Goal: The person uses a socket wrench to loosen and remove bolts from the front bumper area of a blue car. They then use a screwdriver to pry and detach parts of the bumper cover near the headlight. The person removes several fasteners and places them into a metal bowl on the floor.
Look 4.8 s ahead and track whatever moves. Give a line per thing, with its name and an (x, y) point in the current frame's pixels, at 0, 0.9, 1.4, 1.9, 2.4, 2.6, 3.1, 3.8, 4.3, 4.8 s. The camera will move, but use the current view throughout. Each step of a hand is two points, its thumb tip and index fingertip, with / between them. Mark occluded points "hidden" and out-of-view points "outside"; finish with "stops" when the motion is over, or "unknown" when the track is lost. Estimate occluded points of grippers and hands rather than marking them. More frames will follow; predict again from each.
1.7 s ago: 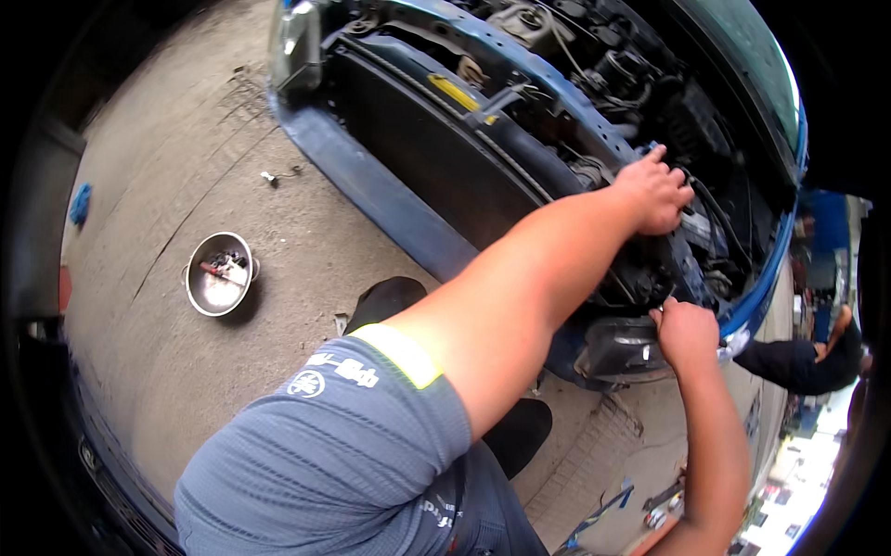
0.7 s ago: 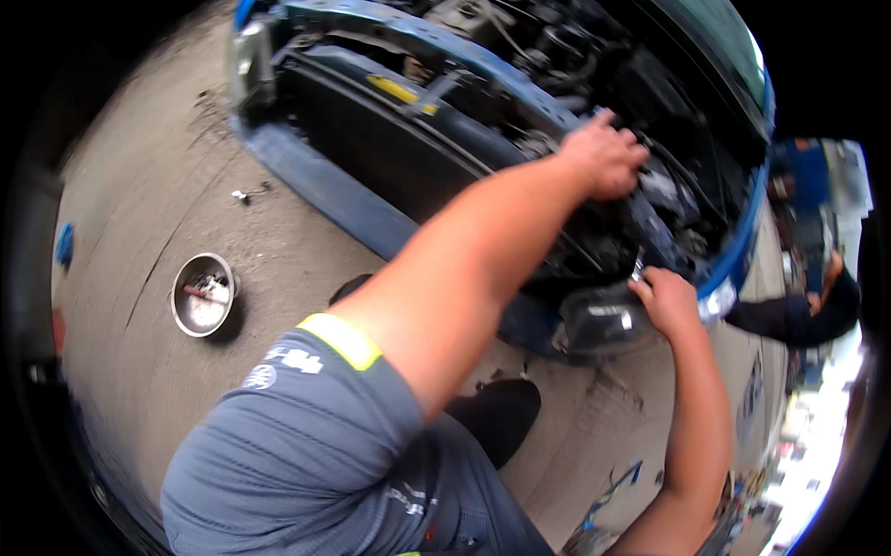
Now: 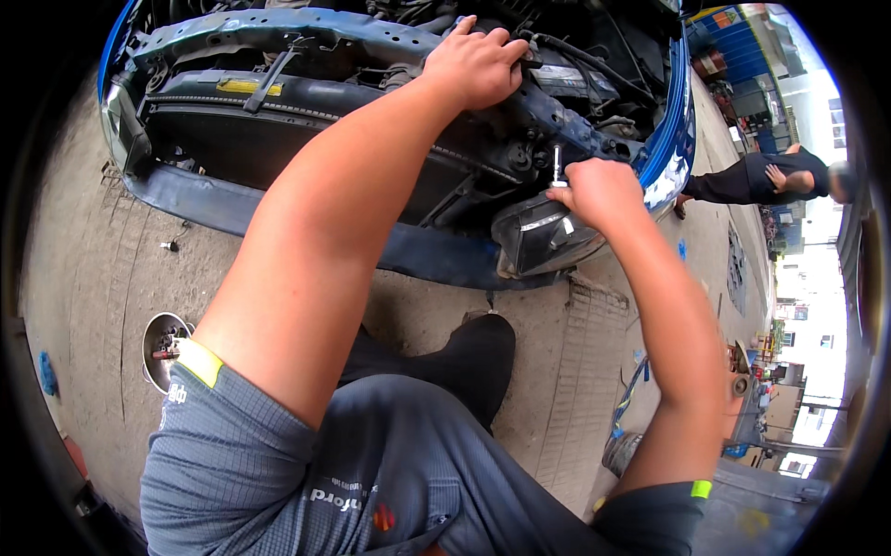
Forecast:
socket wrench with black handle: (560, 177) (542, 189) (540, 173) (518, 159) (542, 158) (571, 167) (602, 163) (532, 128) (598, 156) (595, 172)
left hand: (515, 64)/(523, 44) (515, 62)/(518, 47) (517, 63)/(519, 47) (513, 64)/(520, 45) (568, 112)/(583, 113) (623, 118)/(632, 119) (526, 35)/(521, 20) (495, 47)/(494, 28) stops
right hand: (562, 191)/(580, 188) (575, 170)/(555, 179) (576, 171)/(547, 162) (563, 171)/(537, 159) (568, 159)/(525, 153) (560, 156)/(558, 158) (599, 145)/(587, 149) (538, 119)/(551, 124) (589, 132)/(581, 144) (607, 148)/(593, 154)

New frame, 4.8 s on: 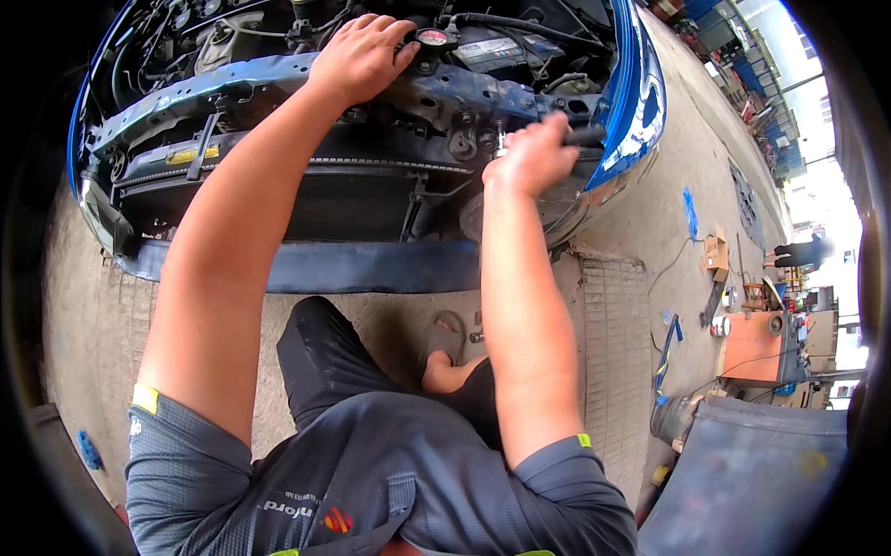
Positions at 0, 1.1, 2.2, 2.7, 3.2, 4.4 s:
socket wrench with black handle: (557, 139) (483, 117) (470, 119) (517, 126) (562, 136) (541, 109)
right hand: (561, 109)/(549, 120) (469, 107)/(488, 105) (464, 109)/(478, 110) (489, 96)/(500, 103) (559, 97)/(549, 105) (519, 102)/(518, 110)

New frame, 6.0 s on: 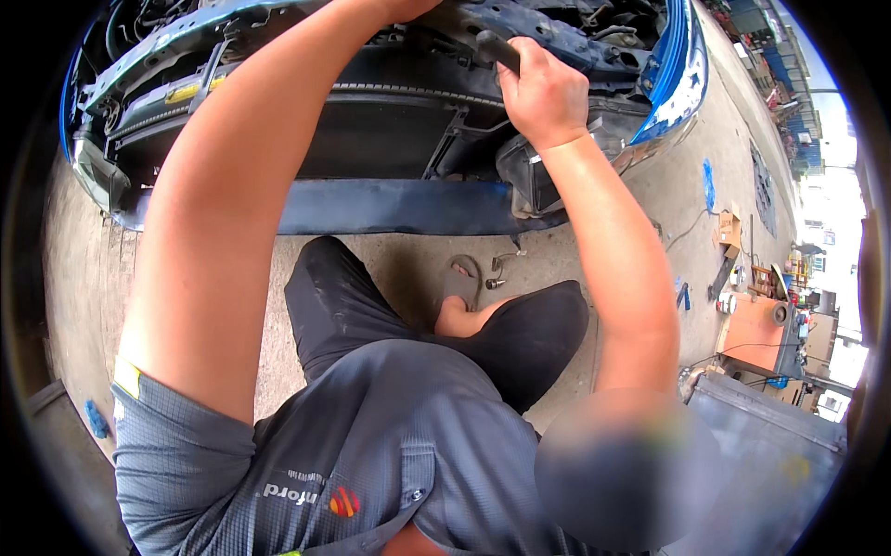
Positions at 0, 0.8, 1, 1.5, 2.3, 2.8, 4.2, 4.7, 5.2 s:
socket wrench with black handle: (504, 56) (491, 51) (609, 73) (604, 108) (614, 74) (611, 107) (615, 104) (611, 102) (597, 107)
right hand: (502, 59)/(515, 47) (531, 48)/(548, 50) (574, 39)/(577, 48) (610, 71)/(599, 70) (589, 46)/(587, 55) (617, 68)/(604, 72) (611, 60)/(606, 67) (608, 76)/(604, 79) (618, 69)/(604, 81)

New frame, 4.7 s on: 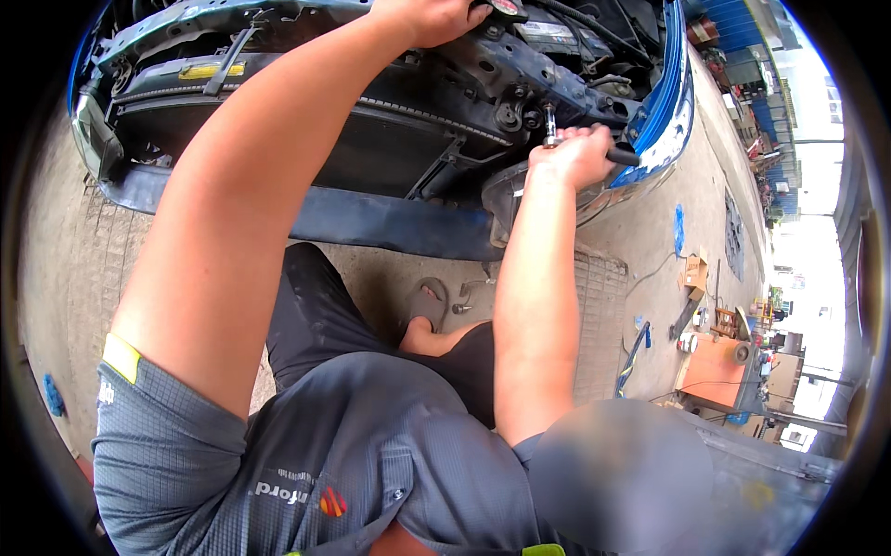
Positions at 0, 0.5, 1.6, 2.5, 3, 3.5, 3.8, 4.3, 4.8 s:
socket wrench with black handle: (596, 149) (583, 152) (593, 118) (593, 167) (565, 147) (597, 144) (494, 105) (520, 98) (519, 96)
right hand: (598, 124)/(593, 127) (608, 119)/(593, 129) (561, 98)/(565, 99) (605, 140)/(604, 145) (590, 140)/(582, 149) (601, 110)/(596, 116) (505, 109)/(509, 90) (522, 94)/(539, 87) (518, 102)/(535, 85)

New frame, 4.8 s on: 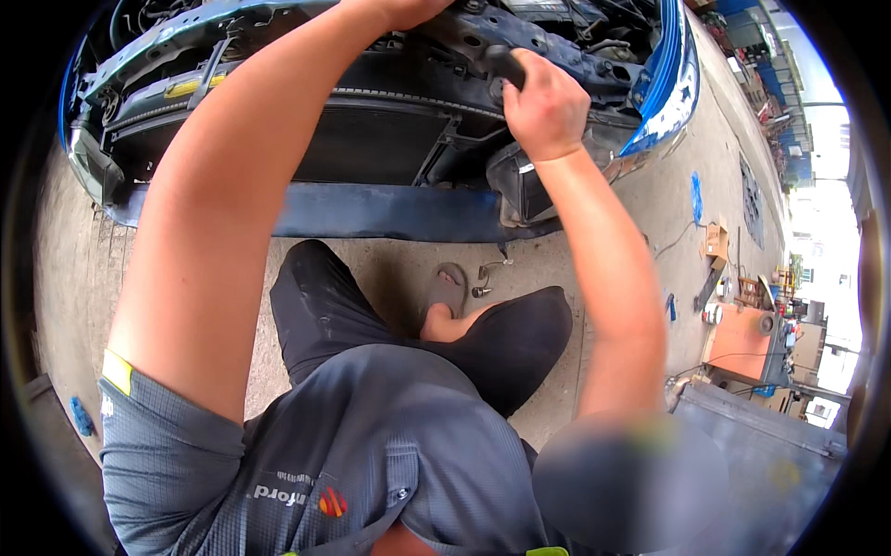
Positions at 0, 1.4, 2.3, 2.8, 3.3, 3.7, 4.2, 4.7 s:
socket wrench with black handle: (511, 69) (591, 88) (597, 119) (587, 106) (517, 81) (531, 85) (552, 93) (584, 115)
left hand: outside outside (480, 12)/outside (524, 81)/(548, 82) (522, 78)/(536, 81) (525, 81)/(540, 81) (526, 82)/(551, 77) (530, 79)/(552, 79)
right hand: (510, 77)/(525, 57) (573, 79)/(576, 76) (588, 95)/(586, 91) (579, 87)/(584, 88) (521, 103)/(537, 106) (524, 105)/(539, 111) (527, 102)/(536, 113) (542, 95)/(543, 100)

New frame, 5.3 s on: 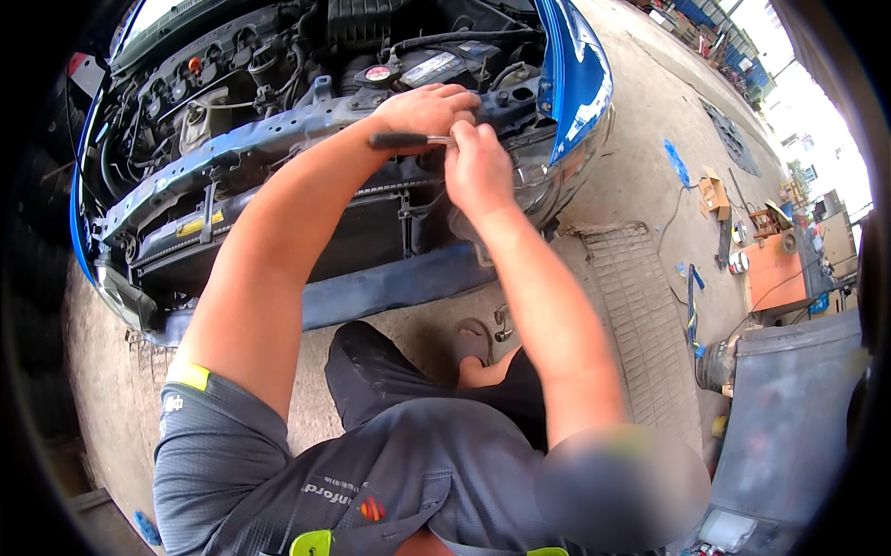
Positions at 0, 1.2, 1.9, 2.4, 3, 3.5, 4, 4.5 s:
socket wrench with black handle: (422, 139) (501, 149) (431, 163) (507, 145) (463, 141) (472, 154) (474, 134) (442, 140)
right hand: (451, 139)/(456, 134) (460, 150)/(458, 153) (448, 156)/(447, 151) (459, 148)/(459, 141) (453, 152)/(453, 144) (462, 145)/(466, 137) (454, 151)/(457, 144) (452, 154)/(453, 145)

